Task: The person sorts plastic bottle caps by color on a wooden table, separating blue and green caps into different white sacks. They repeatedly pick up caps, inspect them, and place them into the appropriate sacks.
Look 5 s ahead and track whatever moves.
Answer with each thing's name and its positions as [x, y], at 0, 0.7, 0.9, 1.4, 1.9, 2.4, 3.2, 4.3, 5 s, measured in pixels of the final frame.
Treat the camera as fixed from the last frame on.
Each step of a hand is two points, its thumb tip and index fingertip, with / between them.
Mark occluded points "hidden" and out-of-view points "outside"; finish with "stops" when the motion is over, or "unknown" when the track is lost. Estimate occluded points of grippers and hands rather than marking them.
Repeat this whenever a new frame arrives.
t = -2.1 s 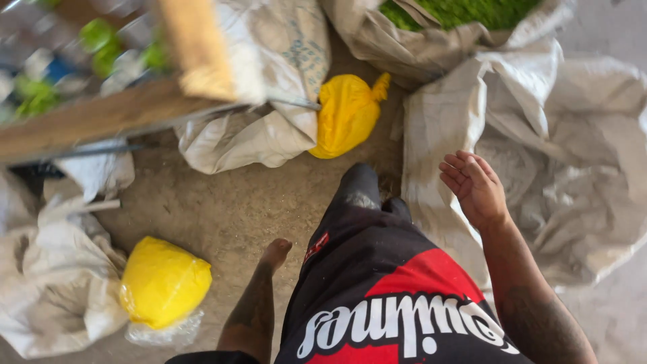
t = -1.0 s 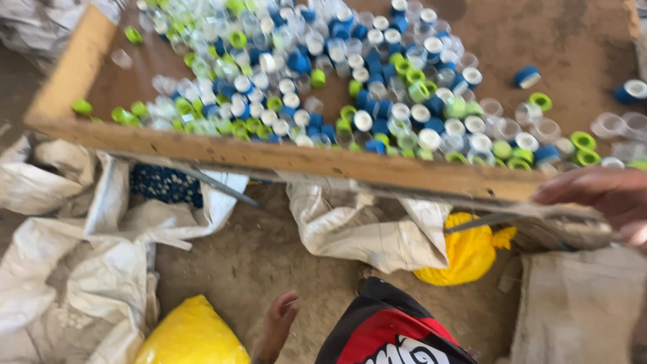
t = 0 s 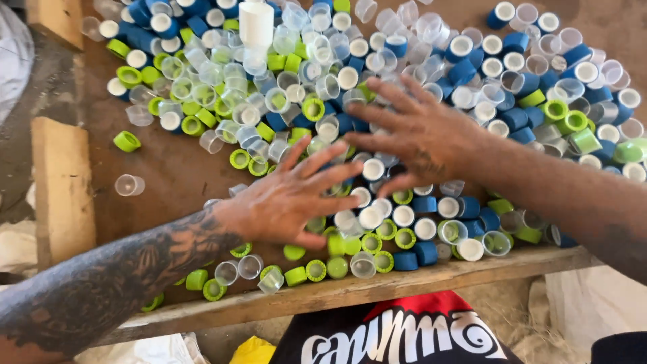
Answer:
handful of blue caps: hidden hidden hidden [428, 165] [431, 157] [471, 88] [469, 100] [447, 130] [430, 160]
handful of blue caps: hidden hidden hidden hidden [382, 176] [384, 170] [402, 165] [399, 162] [383, 167]
left hand: [326, 247]/[365, 195] [340, 175]/[377, 164] [377, 187]/[398, 168] [418, 216]/[429, 182] [380, 182]/[392, 179] [377, 175]/[392, 161] [394, 170]/[411, 154] [418, 179]/[407, 172] [416, 184]/[407, 178]
right hand: [380, 200]/[344, 136] [462, 167]/[434, 143] [436, 164]/[407, 143] [430, 170]/[395, 146] [430, 163]/[417, 156] [475, 71]/[451, 70] [464, 91]/[446, 80] [425, 149]/[410, 146] [429, 179]/[397, 158]

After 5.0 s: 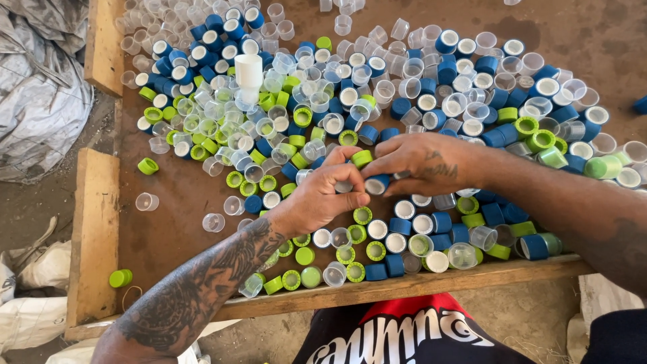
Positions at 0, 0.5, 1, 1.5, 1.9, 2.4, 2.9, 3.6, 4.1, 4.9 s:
handful of blue caps: [382, 180] [431, 133] [456, 132] [476, 188] [453, 228] [445, 225] [437, 222] [436, 219] [457, 205] [430, 140]
handful of blue caps: [342, 186] hidden hidden hidden [428, 190] [433, 188] [416, 178] [403, 197] [400, 201] [331, 190]
left hand: [370, 200]/[363, 196] [367, 192]/[378, 184] [405, 249]/[443, 202] [421, 239]/[442, 207] [428, 231]/[434, 205] [436, 227]/[431, 210] [414, 210]/[408, 200] [408, 217]/[406, 208] [401, 222]/[400, 215] [352, 205]/[340, 190]
right hand: [382, 197]/[354, 179] [435, 112]/[390, 121] [453, 114]/[423, 115] [467, 206]/[454, 197] [470, 238]/[446, 223] [472, 237]/[444, 221] [449, 238]/[430, 213] [455, 228]/[437, 218] [461, 218]/[441, 198] [431, 157]/[415, 131]

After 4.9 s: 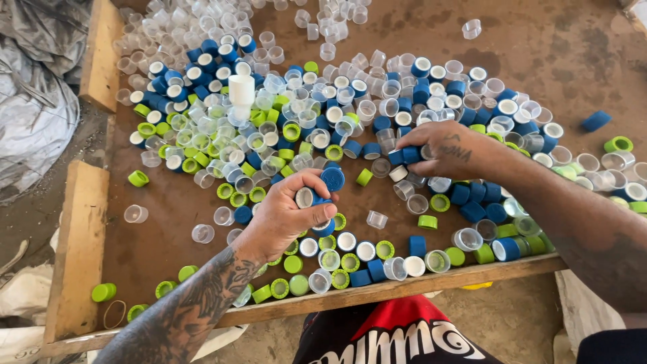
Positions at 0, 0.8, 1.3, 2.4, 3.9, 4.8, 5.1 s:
handful of blue caps: [409, 155] [359, 238] outside hidden hidden hidden hidden
handful of blue caps: [319, 197] [275, 243] outside hidden hidden hidden hidden
handful of blue caps: hidden hidden hidden hidden [203, 57] [237, 137] [242, 134]
handful of blue caps: hidden hidden hidden hidden [226, 56] [260, 136] [277, 141]
small white plastic bottle: [242, 94] [242, 94] [242, 94] [242, 94] [242, 94] [268, 176] [279, 193]
left hand: [339, 210]/[328, 198] [288, 258]/[280, 240] outside outside [217, 77]/[184, 39] [247, 158]/[243, 122] [254, 147]/[242, 128]
right hand: [411, 170]/[395, 147] [379, 237]/[342, 225] outside outside/[76, 342] [226, 31]/[224, 2] [250, 152]/[236, 112] [270, 150]/[261, 128]

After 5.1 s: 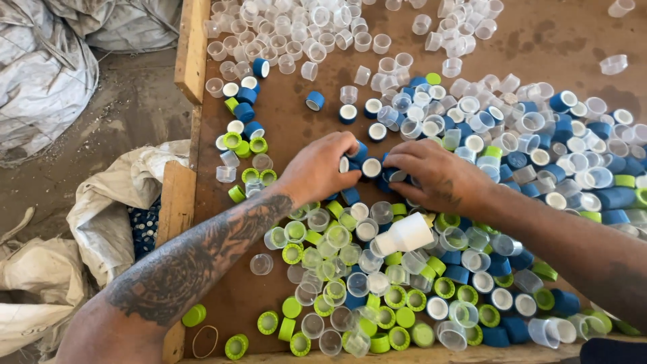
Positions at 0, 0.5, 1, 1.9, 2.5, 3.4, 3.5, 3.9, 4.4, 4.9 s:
handful of blue caps: [353, 161] [359, 161] [334, 144] [307, 142] [328, 144] [279, 136] [243, 182] outside outside [56, 336]
handful of blue caps: [392, 174] [385, 178] [370, 162] [407, 150] [407, 183] [413, 179] [435, 188] outside outside [65, 316]
left hand: [367, 178]/[354, 155] [372, 183]/[362, 155] [354, 159]/[342, 142] [326, 145]/[323, 130] [315, 145]/[346, 132] [281, 168]/[297, 142] [252, 209]/[268, 176] outside outside outside/[43, 349]
right hand: [389, 186]/[383, 160] [374, 208]/[379, 151] [375, 210]/[363, 172] [398, 168]/[386, 145] [420, 205]/[391, 185] [407, 191]/[396, 177] [429, 194]/[425, 177] outside outside [94, 293]/[110, 282]

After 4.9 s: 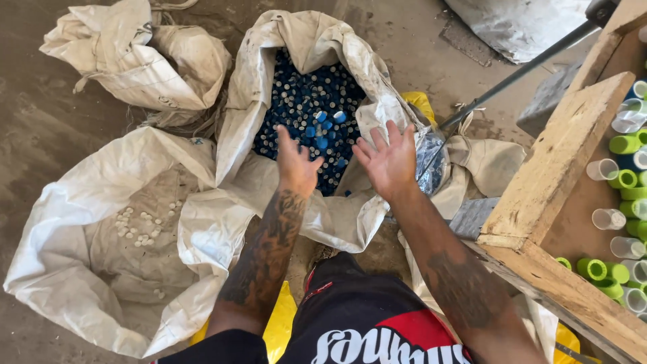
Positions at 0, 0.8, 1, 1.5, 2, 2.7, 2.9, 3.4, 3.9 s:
handful of blue caps: hidden outside outside outside outside outside outside [641, 217] outside
left hand: [282, 128]/[287, 131] outside outside outside outside outside outside outside outside
right hand: [412, 127]/[391, 124] outside outside outside outside outside outside outside outside

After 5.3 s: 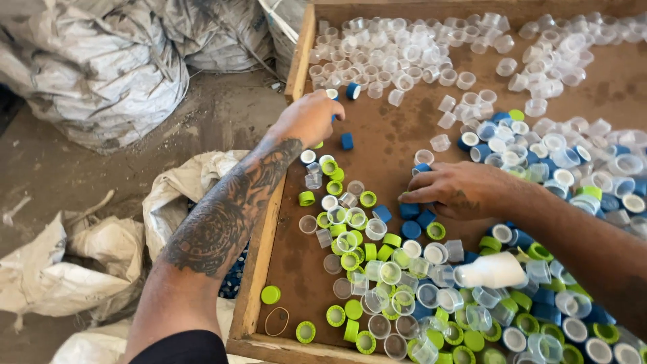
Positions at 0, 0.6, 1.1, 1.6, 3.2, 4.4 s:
handful of blue caps: [331, 116] [369, 168] [403, 192] [411, 177] [126, 252] hidden
handful of blue caps: [421, 174] [423, 178] [468, 205] [446, 207] [111, 245] hidden
left hand: [327, 123]/[340, 122] [359, 165]/[374, 168] [394, 191]/[411, 188] [414, 192]/[425, 177] [83, 243]/[122, 226] outside
right hand: [436, 202]/[400, 199] [438, 205]/[401, 201] [464, 218]/[445, 204] [452, 231]/[428, 209] [106, 265]/[85, 248] [510, 347]/[490, 322]

